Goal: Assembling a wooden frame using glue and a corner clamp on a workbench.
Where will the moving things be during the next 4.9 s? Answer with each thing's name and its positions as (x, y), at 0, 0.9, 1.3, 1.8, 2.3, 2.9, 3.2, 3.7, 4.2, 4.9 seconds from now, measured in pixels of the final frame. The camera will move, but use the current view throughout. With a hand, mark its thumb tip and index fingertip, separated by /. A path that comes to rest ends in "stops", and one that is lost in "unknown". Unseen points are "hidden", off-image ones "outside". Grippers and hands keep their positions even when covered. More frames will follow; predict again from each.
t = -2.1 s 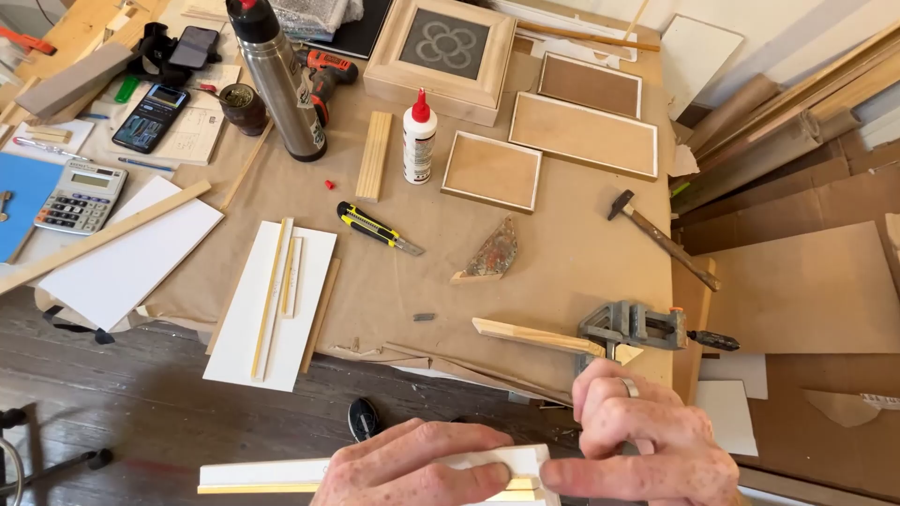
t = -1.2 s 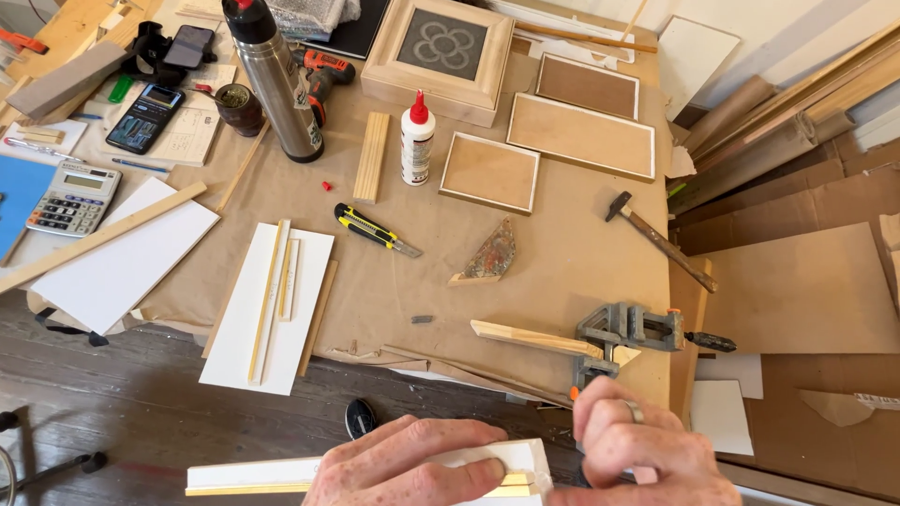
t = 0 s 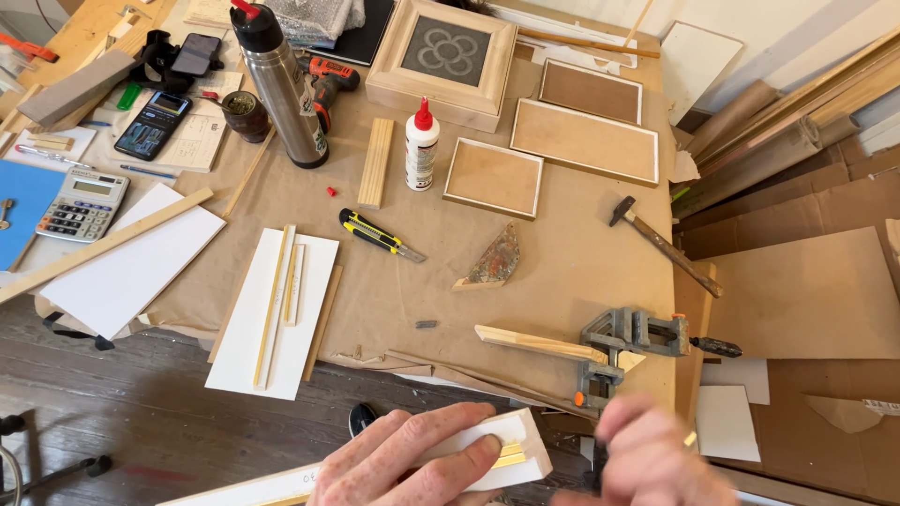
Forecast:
long thin white-and-gold moulding strip: (354, 475) (406, 482) (443, 477) (528, 476) (559, 422) (520, 380) (513, 368) (504, 362) (535, 363) (607, 359)
left hand: (502, 470)/(493, 450) (509, 504)/(516, 482) (548, 505)/(556, 480) (635, 505)/(642, 486) (667, 465)/(680, 446) (617, 416)/(640, 406) (607, 410)/(628, 400) (612, 403)/(622, 401) (612, 409)/(640, 395) (701, 446)/(701, 448)
right hand: (540, 488)/(598, 505) outside/(660, 429) outside/(735, 478) outside/(782, 451) (683, 458)/(701, 411) (667, 444)/(739, 385) (663, 437)/(655, 423) (841, 464)/(701, 353) (675, 461)/(643, 389) (734, 433)/(728, 359)

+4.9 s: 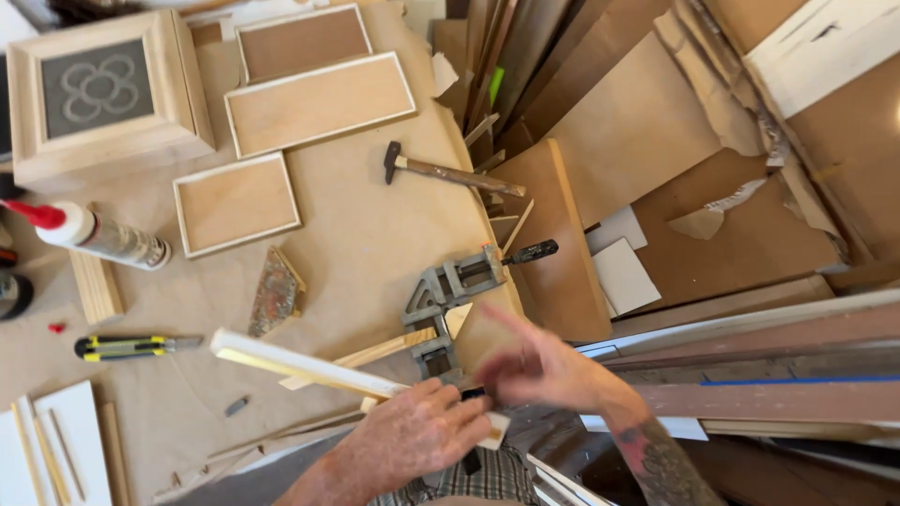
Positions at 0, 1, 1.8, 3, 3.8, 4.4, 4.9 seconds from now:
long thin white-and-gold moulding strip: (359, 382) (388, 350) (430, 232) (426, 241) stops
short thin moulding strip: (422, 423) (432, 371) (403, 342) (394, 344) stops
hammer with wooden handle: (453, 174) (453, 174) (453, 174) (453, 174) (453, 174) (453, 174) (434, 151)
left hand: (474, 425)/(475, 427) (465, 372)/(461, 377) (394, 344)/(399, 334) (372, 324)/(388, 315) outside/(191, 442) (171, 380)/(177, 352) (265, 314)/(249, 291)
right hand: (499, 393)/(481, 308) (398, 341)/(371, 271) (429, 234)/(432, 183) (507, 391)/(476, 387) outside (477, 211)/(475, 178) (476, 160)/(464, 132)

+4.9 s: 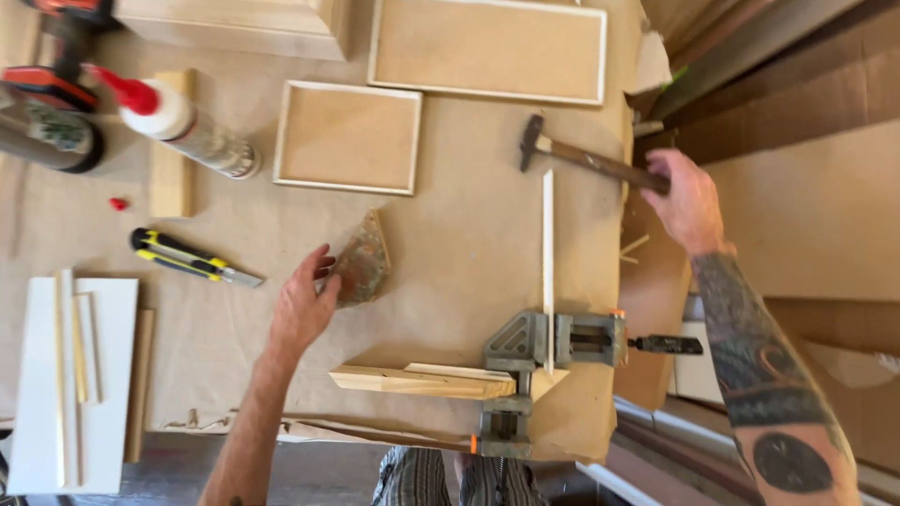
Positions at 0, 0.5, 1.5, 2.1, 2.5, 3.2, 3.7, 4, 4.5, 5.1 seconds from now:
short thin moulding strip: (458, 371) (458, 371) (458, 371) (448, 374) (469, 376) (510, 384) (551, 376) (549, 372) (537, 368) (537, 368)
paint-stained triangular block: (360, 264) (502, 316) (527, 342) (518, 352) (515, 351) (517, 353) (524, 337) stops
mitred pine wood piece: (422, 382) (422, 382) (422, 382) (423, 386) (437, 387) (488, 393) (489, 386) stops
left hand: (336, 279)/(327, 245) (481, 328)/(493, 291) (512, 342)/(513, 309) (389, 398)/(416, 372) (408, 400)/(433, 378) (455, 396)/(487, 393) (506, 397)/(532, 393) (493, 393)/(530, 391) stops
right hand: (643, 194)/(649, 156) (534, 275)/(557, 251) (560, 332)/(541, 281) (549, 367)/(513, 319) (547, 367)/(507, 315) (548, 370)/(508, 325) outside/(518, 490) outside outside outside

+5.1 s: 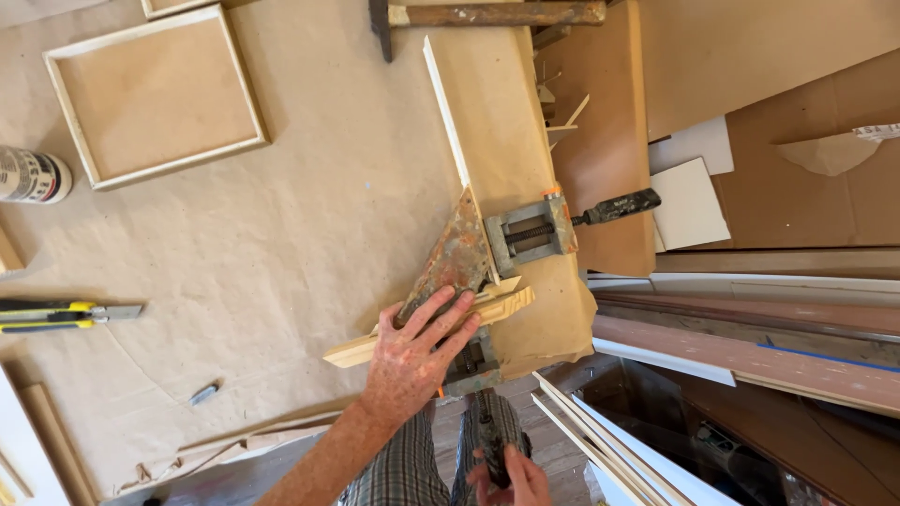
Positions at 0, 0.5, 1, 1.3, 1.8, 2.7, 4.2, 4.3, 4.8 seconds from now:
black corner clamp screw handle: (623, 207) (623, 207) (623, 207) (623, 207) (623, 207) (621, 207) (620, 211) (617, 212) (605, 218)
left hand: (445, 328)/(476, 316) (446, 331)/(477, 318) (482, 330)/(494, 279) (480, 324)/(495, 276) (484, 320)/(499, 277) (497, 334)/(499, 284) (485, 321)/(495, 283) (483, 320)/(493, 283) (479, 328)/(489, 290)
right hand: (507, 444)/(487, 442) (459, 437)/(482, 465) (450, 143)/(462, 117) (449, 144)/(454, 120) (449, 153)/(449, 131) (621, 188)/(631, 229) (594, 224)/(611, 216) (588, 220)/(609, 219) (587, 247)/(598, 211)

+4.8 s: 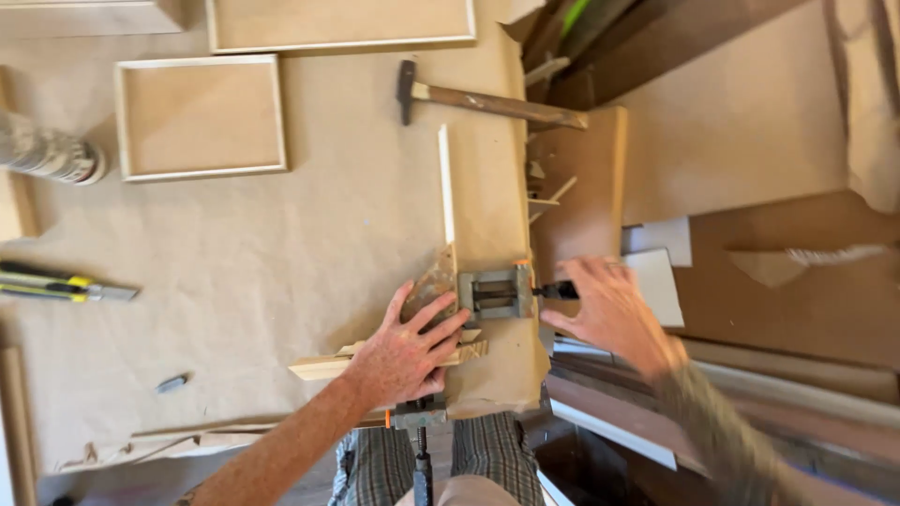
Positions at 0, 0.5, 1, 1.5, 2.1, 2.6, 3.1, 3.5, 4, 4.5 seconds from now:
short thin moulding strip: (415, 342) (415, 342) (415, 342) (415, 342) (414, 345) (407, 353) stops
mitred pine wood piece: (390, 360) (390, 360) (390, 360) (390, 360) (396, 363) (376, 371) stops
black corner clamp screw handle: (570, 290) (582, 275) stops
black corner clamp screw handle: (423, 481) (427, 485) (445, 477) (446, 466) hidden hidden hidden hidden hidden hidden
left hand: (445, 366)/(459, 333) (453, 367)/(458, 334) (457, 363)/(454, 337) (455, 368)/(458, 335) (349, 356)/(367, 350) (346, 364)/(367, 347) (345, 367)/(360, 346) (344, 364)/(357, 344) stops
right hand: (551, 312)/(566, 283) (431, 447)/(410, 486) (428, 466)/(449, 457) (426, 450)/(474, 421) (426, 385)/(467, 350) (433, 384)/(449, 356) (440, 381)/(449, 359) (440, 381)/(447, 358) (436, 386)/(449, 357) (445, 380)/(453, 356)

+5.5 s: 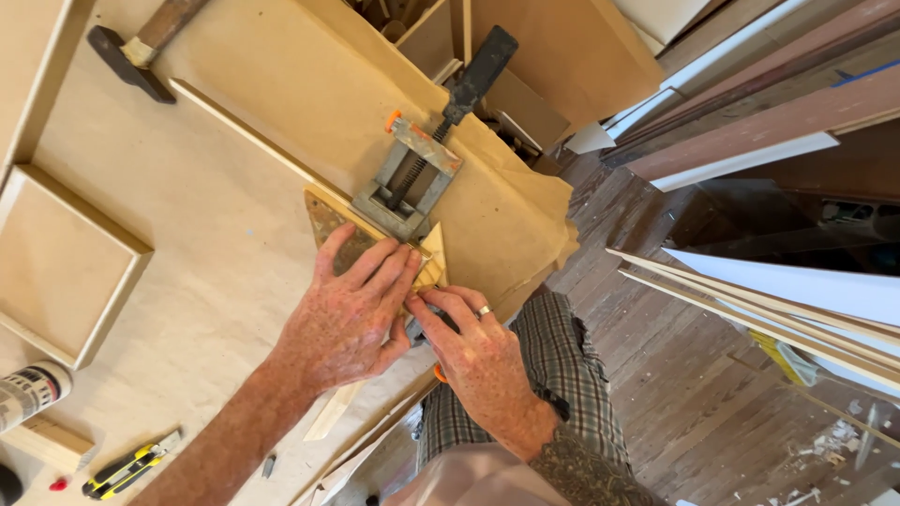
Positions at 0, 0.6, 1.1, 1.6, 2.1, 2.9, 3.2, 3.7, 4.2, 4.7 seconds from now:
left hand: (401, 317)/(414, 258) (413, 332)/(416, 258) (408, 354)/(403, 291) (449, 461)/(439, 439) (465, 470)/(452, 463) (408, 316)/(425, 262) stops
right hand: (437, 317)/(412, 298) (442, 321)/(416, 301) (446, 323)/(414, 303) (434, 324)/(413, 304) (436, 333)/(410, 302) (449, 321)/(422, 300) (440, 342)/(433, 306) (519, 412)/(527, 379) (531, 378)/(515, 405) (524, 405)/(514, 370)

